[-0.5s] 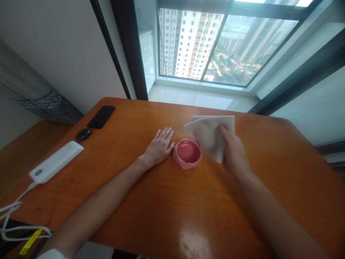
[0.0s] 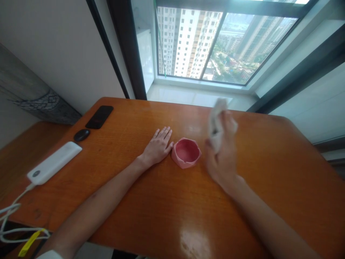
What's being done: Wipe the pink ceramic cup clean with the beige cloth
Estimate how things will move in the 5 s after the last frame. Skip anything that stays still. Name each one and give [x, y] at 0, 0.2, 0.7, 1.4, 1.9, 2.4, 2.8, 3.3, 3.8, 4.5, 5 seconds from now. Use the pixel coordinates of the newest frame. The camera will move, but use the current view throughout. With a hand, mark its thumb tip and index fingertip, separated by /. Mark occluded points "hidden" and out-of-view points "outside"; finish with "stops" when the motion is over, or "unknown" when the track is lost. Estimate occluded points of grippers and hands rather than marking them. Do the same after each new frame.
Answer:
pink faceted ceramic cup: [187, 153] [187, 153] [187, 153] [187, 153] [187, 153] [187, 153] [187, 150] [193, 156] [194, 155] [194, 159] [195, 159]
beige cloth: [191, 145] [184, 150] [184, 150] [180, 154] [179, 154] [176, 157] [178, 158] [205, 142] [203, 146] [200, 151] [199, 149]

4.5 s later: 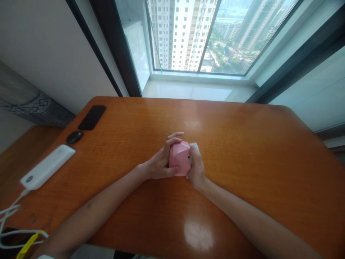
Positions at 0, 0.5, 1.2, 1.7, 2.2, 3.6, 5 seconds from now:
left hand: [182, 172]/[182, 140] [180, 169]/[182, 136] [184, 181]/[187, 150] [186, 159]/[184, 144] [180, 187]/[188, 149] unknown
right hand: [191, 144]/[183, 151] [193, 142]/[184, 152] [194, 140]/[180, 148] [192, 144]/[182, 154] [191, 143]/[181, 152] [187, 149]/[182, 159] [191, 146]/[181, 154]

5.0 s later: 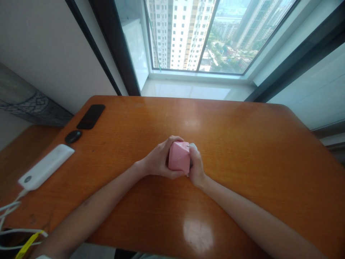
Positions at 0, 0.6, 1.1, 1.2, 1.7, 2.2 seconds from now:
left hand: [183, 177]/[183, 143] [182, 149]/[181, 143] [180, 178]/[189, 163] [182, 175]/[188, 161] [186, 180]/[188, 148] [188, 160]/[183, 146]

